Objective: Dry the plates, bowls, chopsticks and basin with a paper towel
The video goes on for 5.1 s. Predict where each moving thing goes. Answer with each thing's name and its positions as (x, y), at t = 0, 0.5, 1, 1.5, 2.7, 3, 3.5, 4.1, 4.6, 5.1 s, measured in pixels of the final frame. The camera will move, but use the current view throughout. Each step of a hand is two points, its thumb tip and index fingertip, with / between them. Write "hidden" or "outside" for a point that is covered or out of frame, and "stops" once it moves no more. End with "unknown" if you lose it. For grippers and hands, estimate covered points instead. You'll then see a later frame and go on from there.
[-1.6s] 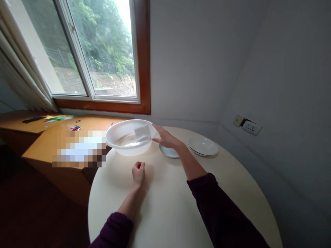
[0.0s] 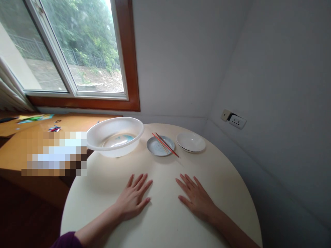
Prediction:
white plastic basin: (115, 136) (115, 136) (115, 136) (110, 154) (161, 230) (171, 239) (167, 230) (171, 229) (168, 229) (176, 227)
white paper towel: (117, 141) (117, 141) (117, 141) (117, 141) (140, 190) (148, 156) (183, 187) (146, 165) (169, 184) (145, 158)

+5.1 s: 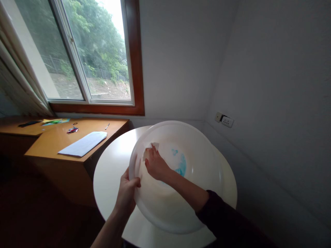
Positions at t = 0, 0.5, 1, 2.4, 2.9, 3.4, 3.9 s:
white plastic basin: (174, 174) (168, 165) (167, 159) (164, 155) (161, 155) (160, 159) (174, 172)
white paper towel: (151, 152) (157, 185) (166, 179) (155, 176) (155, 176) (180, 158) (152, 140)
left hand: (141, 182)/(139, 158) (138, 172)/(139, 154) (142, 167)/(131, 152) (143, 178)/(140, 182) (140, 174)/(132, 173) (135, 164)/(131, 154) (140, 175)/(139, 161)
right hand: (147, 160)/(146, 150) (155, 200)/(152, 184) (166, 192)/(163, 180) (156, 186)/(154, 176) (156, 184)/(153, 177) (184, 167)/(178, 162) (158, 149)/(147, 140)

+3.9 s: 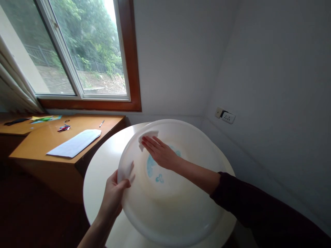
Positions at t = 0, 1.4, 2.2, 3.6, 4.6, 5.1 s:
white plastic basin: (171, 178) (157, 163) (158, 168) (157, 169) (160, 173) (158, 174)
white paper towel: (147, 139) (142, 190) (173, 128) (120, 156) (168, 120) (200, 150)
left hand: (132, 182)/(132, 165) (126, 164)/(119, 151) (126, 162)/(120, 144) (115, 158)/(120, 149) (128, 165)/(121, 154) (124, 167)/(118, 157)
right hand: (154, 151)/(141, 141) (137, 224)/(135, 192) (185, 140)/(173, 134) (120, 171)/(118, 163) (171, 123)/(168, 119) (202, 157)/(200, 147)

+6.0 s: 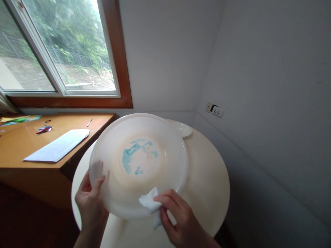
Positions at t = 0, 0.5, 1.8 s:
white plastic basin: (139, 164) (144, 169) (152, 154)
white paper towel: (152, 204) (195, 178) hidden
left hand: (106, 172)/(96, 163) (106, 172)/(101, 164) (130, 155)/(124, 153)
right hand: (164, 208)/(153, 203) (194, 171)/(190, 169) (176, 168)/(184, 149)

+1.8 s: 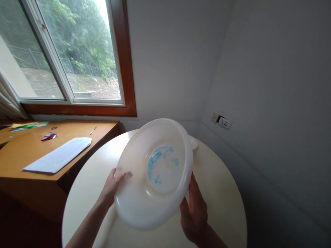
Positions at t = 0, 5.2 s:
right hand: (182, 197)/(192, 175) (134, 114)/(125, 119)

